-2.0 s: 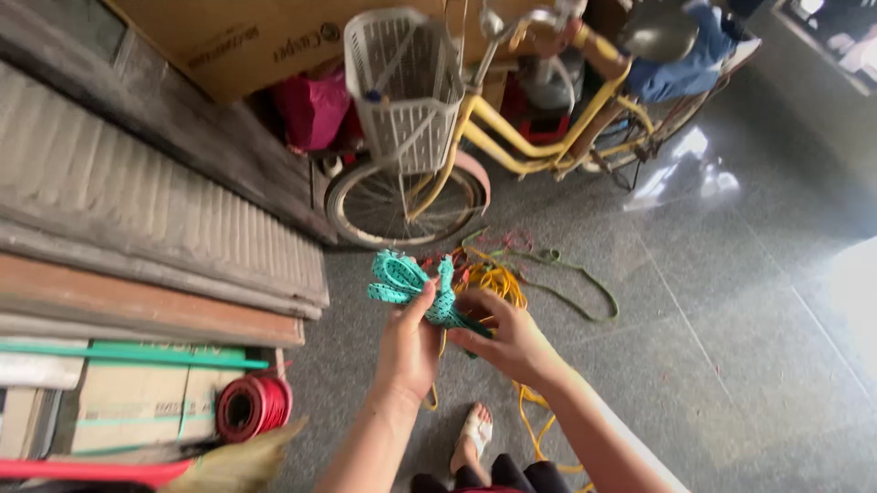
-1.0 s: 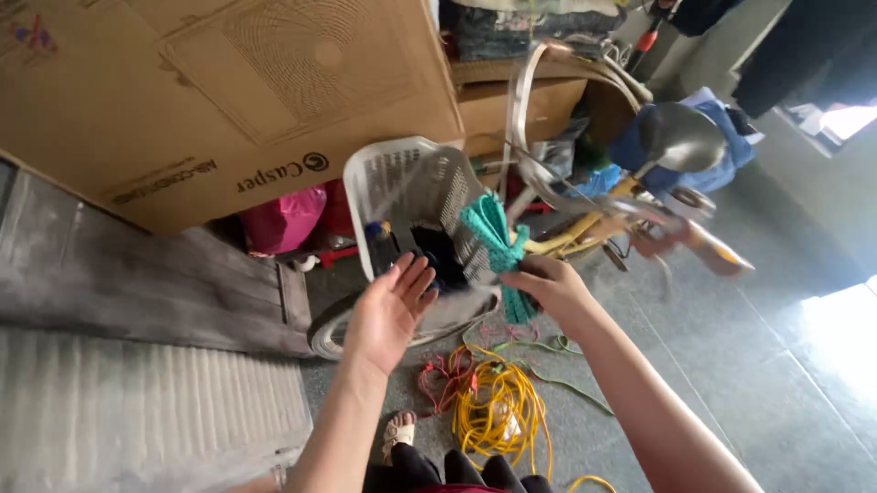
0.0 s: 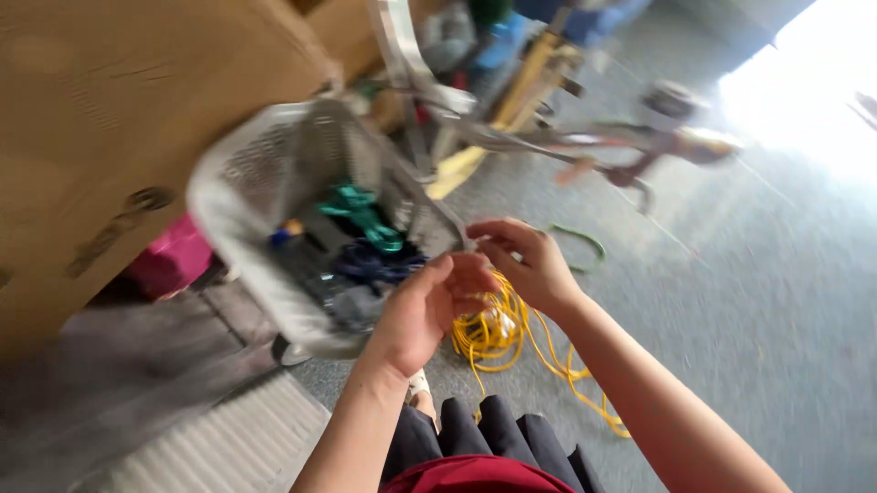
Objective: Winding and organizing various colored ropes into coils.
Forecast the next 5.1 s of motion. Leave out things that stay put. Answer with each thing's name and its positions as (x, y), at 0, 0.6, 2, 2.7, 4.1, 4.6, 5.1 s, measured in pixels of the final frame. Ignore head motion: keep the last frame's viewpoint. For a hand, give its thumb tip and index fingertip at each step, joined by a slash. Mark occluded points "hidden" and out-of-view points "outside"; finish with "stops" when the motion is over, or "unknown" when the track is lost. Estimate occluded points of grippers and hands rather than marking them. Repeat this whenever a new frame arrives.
long yellow cord: (493, 329) (493, 329) (493, 329) (509, 344) outside outside outside
left hand: (443, 261)/(479, 261) (594, 373)/(603, 367) (467, 411)/(470, 410) (492, 379)/(499, 381) outside outside outside
right hand: (486, 246)/(474, 232) (643, 396)/(632, 383) (478, 404)/(477, 390) (543, 425)/(551, 445) outside outside outside

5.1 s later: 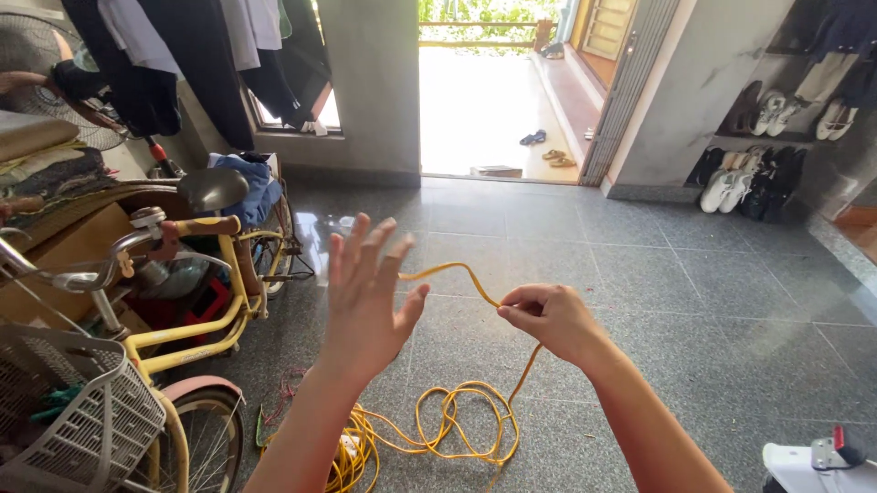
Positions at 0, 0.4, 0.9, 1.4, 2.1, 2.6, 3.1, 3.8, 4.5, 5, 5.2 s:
long yellow cord: (445, 404) (444, 394) (444, 395) (448, 388) (424, 409) (423, 411) (449, 373) (440, 391) (465, 361) (447, 353) (455, 350)
left hand: (430, 275)/(407, 237) (456, 313)/(463, 290) (470, 310)/(445, 270) (437, 284)/(448, 281) (378, 304)/(390, 323) (371, 330)/(381, 339) (436, 334)/(456, 337) (393, 315)/(412, 315) (465, 308)/(482, 317) (435, 303)/(448, 315) (444, 312)/(463, 310)
right hand: (504, 312)/(506, 309) (479, 317)/(480, 312) (465, 339)/(461, 326) (467, 341)/(453, 350) (434, 366)/(428, 371) (430, 377)/(427, 363) (476, 355)/(467, 367) (517, 357)/(510, 350) (478, 297)/(471, 291) (470, 307)/(464, 305) (474, 297)/(466, 295)

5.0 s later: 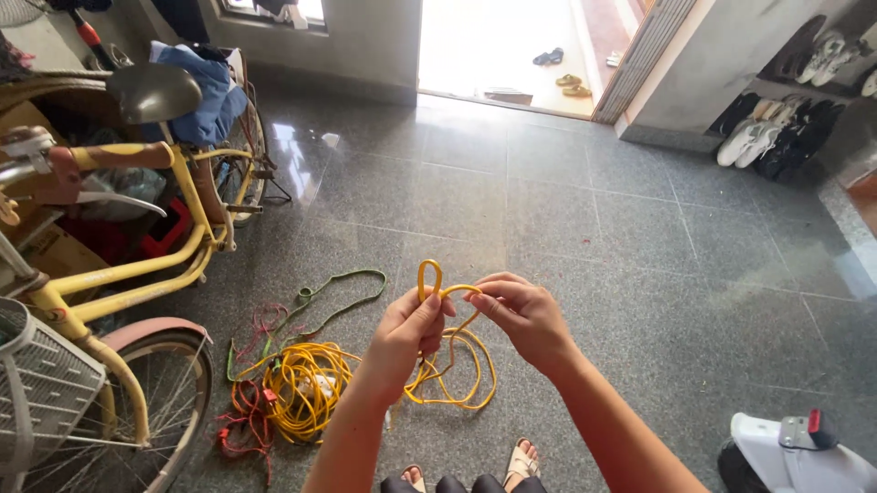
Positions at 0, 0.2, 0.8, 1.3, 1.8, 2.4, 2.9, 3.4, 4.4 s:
long yellow cord: (436, 329) (445, 327) (484, 325) (415, 313) (408, 359) (435, 356) (429, 347) (419, 334) (427, 318)
left hand: (434, 297)/(449, 313) (445, 309)/(467, 307) (483, 316)/(500, 324) (331, 252)/(359, 230) (427, 377)/(431, 386) (463, 315)/(472, 307) (426, 351)/(439, 344) (372, 288)/(386, 285) (338, 293)/(366, 298)
right hand: (476, 304)/(468, 297) (482, 295)/(472, 287) (503, 293)/(491, 282) (470, 355)/(471, 370) (477, 234)/(465, 251) (489, 307)/(481, 333) (539, 264)/(519, 286) (493, 316)/(458, 308) (440, 324)/(415, 305)

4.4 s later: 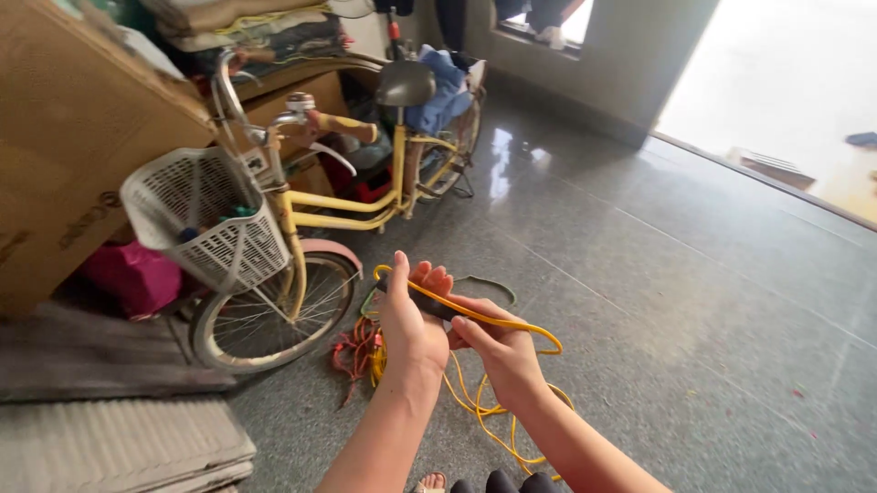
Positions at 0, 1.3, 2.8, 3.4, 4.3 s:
long yellow cord: (452, 312) (525, 357) (563, 356) (562, 347) (567, 361)
left hand: (396, 256)/(413, 270) (520, 262)/(533, 284) (586, 341)/(579, 324) (575, 334)/(521, 252) (574, 340)/(570, 348)
right hand: (459, 322)/(452, 298) (593, 357)/(586, 344) (604, 311)/(582, 299) (592, 322)/(574, 297) (580, 330)/(580, 297)

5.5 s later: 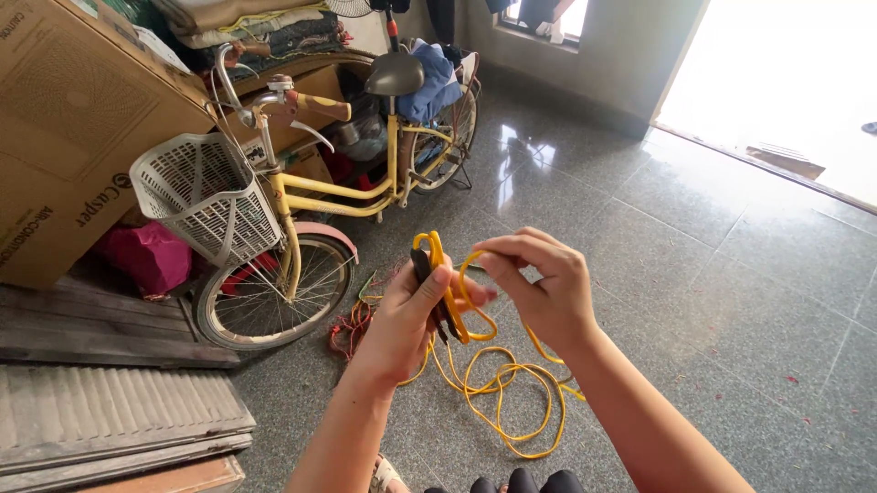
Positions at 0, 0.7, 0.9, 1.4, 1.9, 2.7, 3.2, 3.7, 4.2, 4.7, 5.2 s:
long yellow cord: (452, 301) (473, 299) (471, 299) (476, 318) (392, 294) (422, 294) (456, 300) (461, 301) (436, 290) (430, 291) (422, 286)
left hand: (440, 267)/(456, 272) (489, 293)/(488, 285) (485, 294)/(479, 294) (487, 305)/(494, 300) (348, 220)/(356, 240) (422, 255)/(429, 259) (465, 274)/(469, 283) (479, 282)/(472, 286) (438, 246)/(438, 247) (427, 252)/(434, 261) (404, 243)/(415, 242)
right hand: (484, 262)/(478, 249) (498, 258)/(489, 255) (496, 264)/(485, 256) (472, 288)/(466, 266) (451, 351)/(448, 345) (469, 286)/(461, 266) (492, 257)/(497, 246) (486, 270)/(489, 254) (469, 310)/(480, 239) (467, 319)/(462, 248) (465, 315)/(459, 249)

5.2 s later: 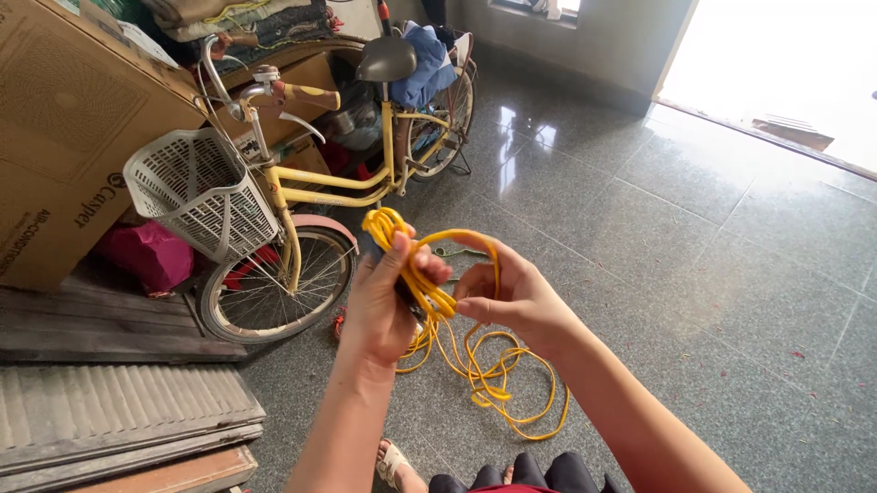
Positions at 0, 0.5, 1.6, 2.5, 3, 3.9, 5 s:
long yellow cord: (418, 278) (425, 288) (459, 302) (468, 302) (378, 286) (441, 304) (433, 297)
left hand: (397, 235)/(409, 234) (434, 258)/(442, 255) (483, 312)/(487, 289) (491, 292)/(485, 304) (349, 223)/(359, 233) (452, 278)/(460, 275) (458, 277)/(468, 259)
right hand: (462, 306)/(455, 238) (500, 249)/(484, 238) (476, 285)/(469, 253) (477, 273)/(474, 251) (465, 322)/(453, 323) (463, 306)/(460, 288) (495, 242)/(491, 242)

